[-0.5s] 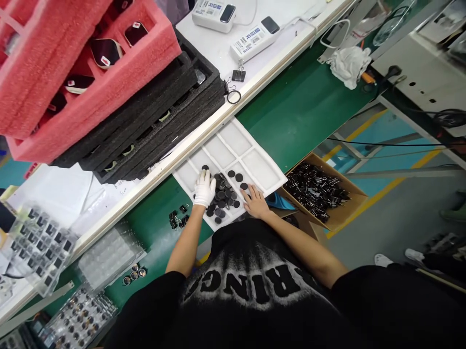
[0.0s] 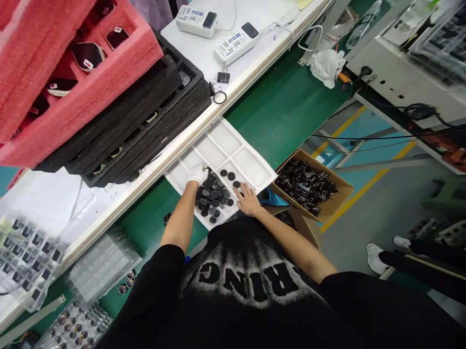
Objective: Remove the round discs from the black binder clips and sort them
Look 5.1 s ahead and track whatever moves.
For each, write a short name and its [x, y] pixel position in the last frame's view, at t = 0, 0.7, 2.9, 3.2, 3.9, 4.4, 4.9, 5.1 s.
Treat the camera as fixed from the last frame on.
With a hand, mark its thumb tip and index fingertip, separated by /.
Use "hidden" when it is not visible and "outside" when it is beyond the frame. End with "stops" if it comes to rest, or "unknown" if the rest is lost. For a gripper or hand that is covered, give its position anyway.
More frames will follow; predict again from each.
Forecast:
first handful of black binder clips: hidden hidden [305, 189] [311, 188] [332, 171] [305, 162] [174, 223] [169, 227]
left hand: [208, 170]/[203, 170] [210, 169]/[206, 169] [309, 180]/[299, 181] [312, 178]/[309, 181] [326, 162]/[326, 164] [291, 151]/[293, 151] [159, 224]/[164, 217] [157, 223]/[160, 219]

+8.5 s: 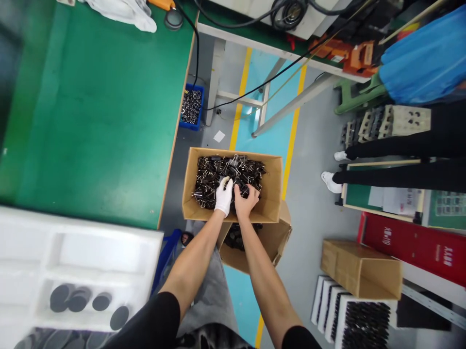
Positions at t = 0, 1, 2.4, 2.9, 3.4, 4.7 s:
second handful of black binder clips: [237, 187] [230, 188] outside outside outside outside
left hand: [231, 181]/[230, 177] [221, 182]/[221, 179] unknown
right hand: [238, 186]/[245, 186] [227, 188]/[235, 186] outside outside outside outside

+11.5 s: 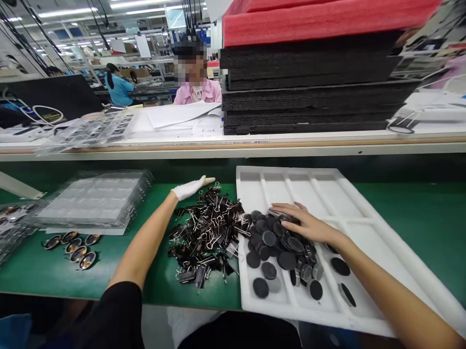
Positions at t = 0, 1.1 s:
left hand: [206, 178]/[216, 181] [206, 194]/[210, 193]
right hand: [280, 224]/[269, 211] [328, 199]/[303, 199]

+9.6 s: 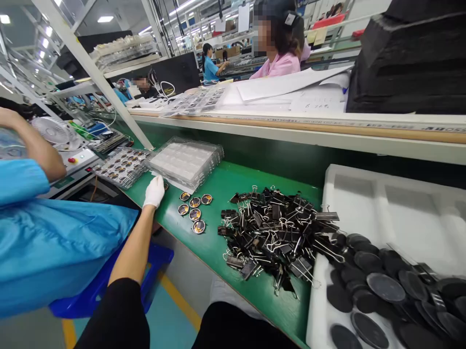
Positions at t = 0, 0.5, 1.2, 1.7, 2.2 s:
black round disc: hidden hidden outside [390, 231] [361, 215]
round metal-rimmed watch part: [165, 185] [183, 200] [218, 187] [349, 226] [359, 219]
left hand: [161, 177]/[163, 179] [185, 193]/[185, 186] [219, 192]/[218, 185] [342, 226]/[376, 204] [331, 227]/[332, 193]

